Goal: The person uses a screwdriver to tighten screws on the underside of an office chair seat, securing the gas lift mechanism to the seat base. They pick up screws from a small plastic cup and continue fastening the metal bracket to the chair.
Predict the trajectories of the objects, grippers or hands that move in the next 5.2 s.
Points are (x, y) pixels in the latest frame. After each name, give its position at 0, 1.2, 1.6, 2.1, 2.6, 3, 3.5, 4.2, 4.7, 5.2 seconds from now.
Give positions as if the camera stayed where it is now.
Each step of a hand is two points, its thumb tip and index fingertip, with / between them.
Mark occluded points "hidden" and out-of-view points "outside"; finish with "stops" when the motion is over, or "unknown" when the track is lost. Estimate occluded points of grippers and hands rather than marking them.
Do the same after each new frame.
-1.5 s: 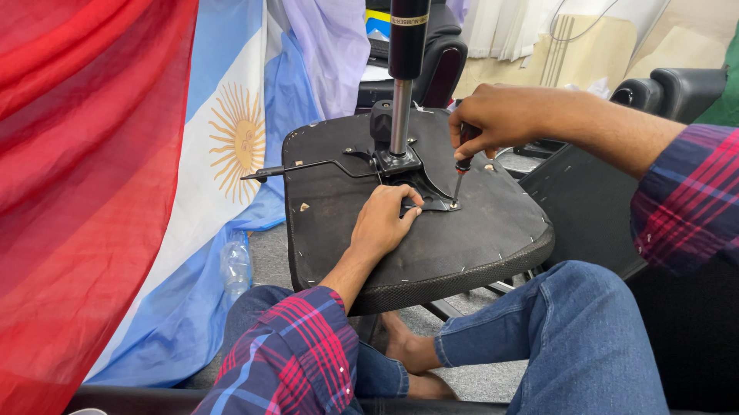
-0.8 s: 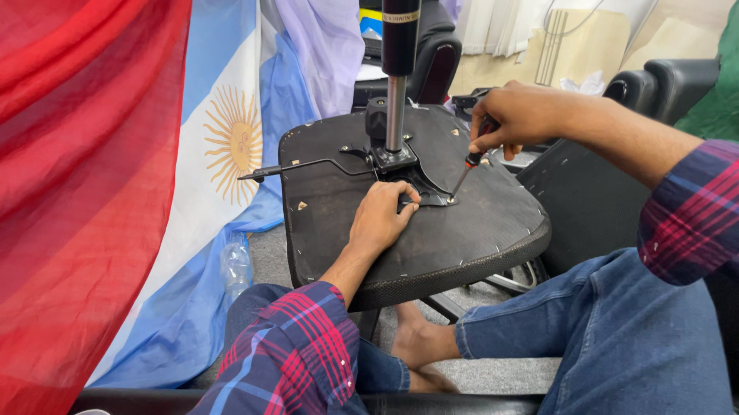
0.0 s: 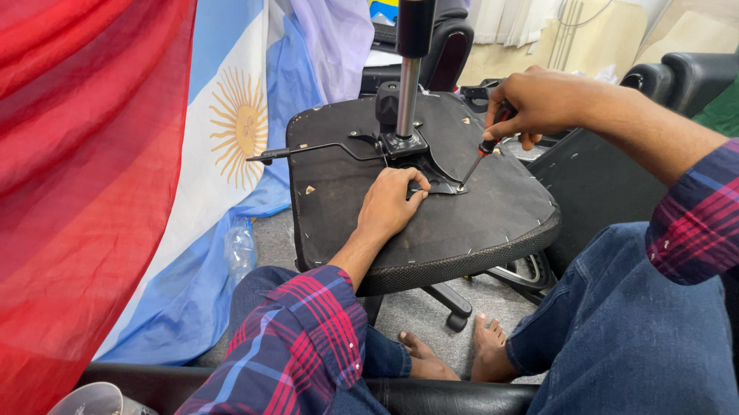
red and black screwdriver: (486, 148) (485, 145) (495, 146) (486, 152) (489, 151) (483, 150) (494, 153) (388, 195) (258, 244) (168, 295)
left hand: (426, 196)/(423, 187) (426, 195)/(423, 188) (425, 194)/(423, 188) (425, 197)/(422, 191) (425, 197)/(422, 191) (426, 196)/(423, 190) (425, 197)/(423, 190) (355, 219)/(353, 206) (182, 293)/(177, 276) (38, 371)/(80, 352)
right hand: (488, 139)/(498, 134) (484, 134)/(503, 129) (502, 137)/(515, 131) (494, 158)/(479, 145) (492, 149)/(491, 139) (489, 150)/(485, 142) (496, 150)/(503, 140) (427, 205)/(409, 212) (262, 271)/(243, 260) (143, 345)/(161, 320)

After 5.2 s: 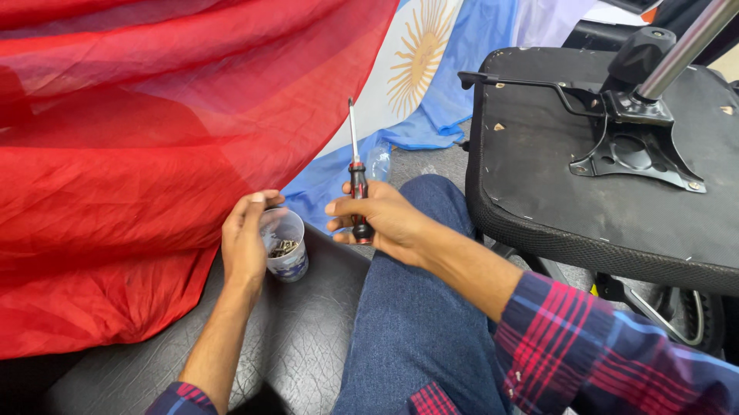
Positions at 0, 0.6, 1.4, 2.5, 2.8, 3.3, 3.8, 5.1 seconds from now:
red and black screwdriver: (357, 173) (379, 171) (686, 142) (738, 155) outside outside outside outside
clear plastic cup of screws: (282, 244) (330, 216) (618, 167) (689, 168) (707, 174) (699, 165) (713, 160) outside
left hand: (255, 193)/(276, 193) (280, 154)/(324, 170) (578, 87)/(616, 115) (633, 180)/(643, 172) (637, 174)/(638, 172) (625, 176)/(637, 164) (640, 167)/(655, 159) (692, 119)/(697, 107)
right hand: (330, 205)/(343, 192) (345, 210)/(360, 200) (571, 209)/(612, 166) (642, 195)/(700, 178) (647, 197)/(705, 179) (635, 191)/(703, 169) (642, 190)/(711, 156) (687, 177)/outside

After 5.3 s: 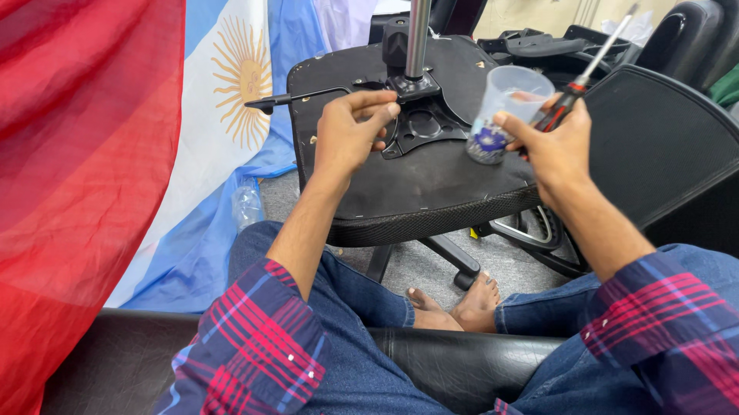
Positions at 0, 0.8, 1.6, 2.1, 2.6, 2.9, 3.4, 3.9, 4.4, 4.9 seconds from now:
red and black screwdriver: (578, 84) (581, 76) (437, 134) (446, 125) (425, 110) (396, 102) (392, 95) (402, 91) (407, 96) (410, 104)
clear plastic cup of screws: (505, 113) (535, 57) stops
small silver screw: hidden (390, 146) (389, 151) (387, 154) (386, 154) (383, 157) (387, 158) (394, 150) (398, 153) (405, 152)
left hand: (395, 109)/(392, 96) (387, 148)/(391, 135) (388, 154)/(386, 146) (384, 156)/(384, 147) (382, 156)/(383, 149) (377, 161)/(376, 141) (379, 156)/(386, 137) (403, 122)/(399, 115) (403, 131)/(398, 122) (404, 144)/(402, 126)
right hand: (502, 117)/(543, 105) (522, 97)/(550, 96) (456, 142)/(450, 126) (466, 134)/(458, 111) (454, 109)/(432, 97) (401, 96)/(390, 68) (385, 55)/(399, 54) (403, 31)/(382, 44) (421, 44)/(394, 48) (398, 76)/(425, 69)

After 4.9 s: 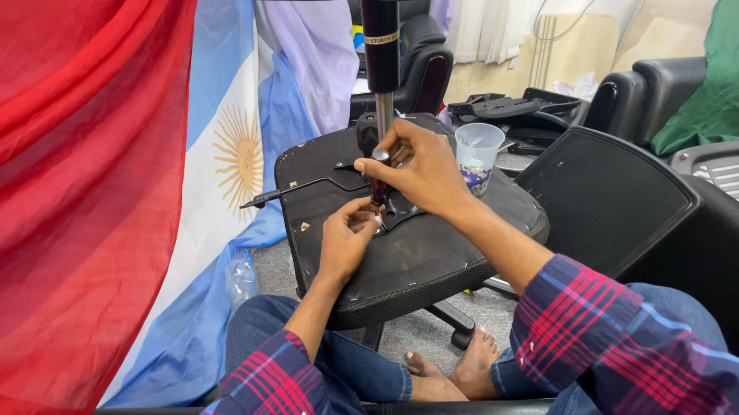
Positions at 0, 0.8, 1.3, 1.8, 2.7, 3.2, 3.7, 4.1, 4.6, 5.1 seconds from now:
red and black screwdriver: (379, 188) (378, 192) (373, 187) (373, 166) (376, 165) (379, 179) (383, 184) (387, 187) (387, 182) (391, 180)
left hand: (380, 216)/(377, 199) (380, 221)/(376, 207) (382, 206)/(367, 184) (387, 165)/(369, 145) (390, 160)/(373, 140) (377, 161)/(365, 145) (380, 242)/(373, 213) (391, 237)/(377, 216) (391, 233)/(380, 214) (385, 239)/(378, 215)
right hand: (365, 166)/(389, 157) (366, 182)/(371, 165) (360, 172)/(357, 151) (365, 174)/(381, 161) (383, 177)/(382, 162) (378, 172)/(364, 133) (378, 165)/(370, 134) (377, 163)/(376, 133) (376, 173)/(374, 140) (390, 157)/(374, 126)

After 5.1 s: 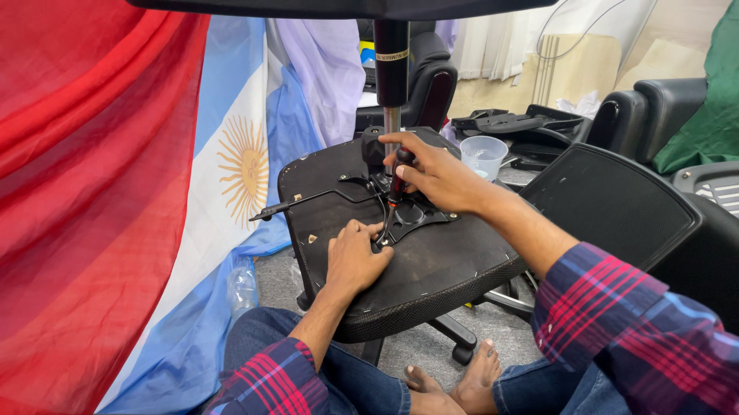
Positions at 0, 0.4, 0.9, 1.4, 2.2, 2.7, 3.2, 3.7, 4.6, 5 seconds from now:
red and black screwdriver: (396, 193) (396, 192) (402, 191) (415, 190) (420, 195) (430, 191) (437, 187) (415, 201) (379, 198) (373, 199)
black office chair seat with gas lift: (410, 227) (406, 226) (405, 224) (408, 221) (404, 226) (398, 222) (395, 221) (402, 228) (403, 232) (410, 231)
small silver screw: (385, 242) (386, 242) (392, 241) (404, 242) (407, 244) (426, 240) (434, 236) (406, 244) (375, 248) (380, 246)
left hand: (388, 250)/(382, 225) (389, 250)/(384, 225) (398, 247)/(387, 224) (408, 250)/(396, 224) (325, 207)/(322, 230) (343, 220)/(343, 241) (351, 222)/(353, 243) (324, 212)/(330, 215) (324, 203)/(322, 190) (392, 206)/(367, 185)
right hand: (396, 171)/(381, 139) (380, 172)/(393, 162) (390, 167)/(389, 148) (415, 170)/(404, 148) (404, 172)/(431, 157) (416, 157)/(414, 164) (436, 146)/(420, 135) (390, 165)/(405, 169) (383, 161)/(364, 158) (357, 176)/(369, 166)

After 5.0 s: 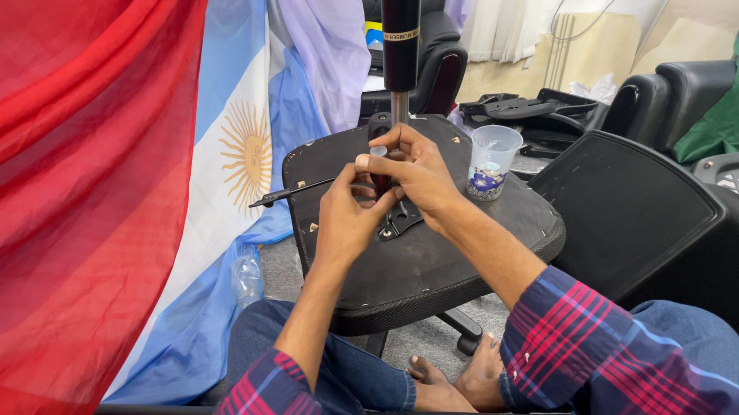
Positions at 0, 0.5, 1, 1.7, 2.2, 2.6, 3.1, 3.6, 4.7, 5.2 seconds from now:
red and black screwdriver: (381, 184) (390, 175) (395, 178) (400, 183) (449, 161) (508, 177) (529, 208) (535, 200) (522, 185) (469, 163)
clear plastic cup of screws: (491, 163) (491, 163) (491, 163) (491, 163) (491, 163) (491, 163) (491, 163) (485, 161) (462, 152) (462, 152)
black office chair seat with gas lift: (417, 220) (417, 220) (417, 220) (417, 220) (415, 218) (415, 218) (415, 218) (414, 217) (400, 214) (401, 215)
left hand: (400, 192)/(375, 170) (394, 183)/(401, 169) (403, 188)/(389, 172) (399, 229)/(384, 198) (384, 233)/(379, 206) (375, 229)/(372, 210) (401, 236)/(378, 203) (388, 233)/(375, 200) (344, 217)/(345, 211) (351, 226)/(350, 216)
right hand: (365, 161)/(377, 150) (396, 143)/(375, 133) (386, 149)/(401, 144) (392, 153)/(411, 140) (484, 108)/(489, 113) (556, 122)/(544, 135) (492, 164)/(507, 141) (474, 173)/(486, 139) (535, 132)/(538, 129) (496, 126)/(495, 130)

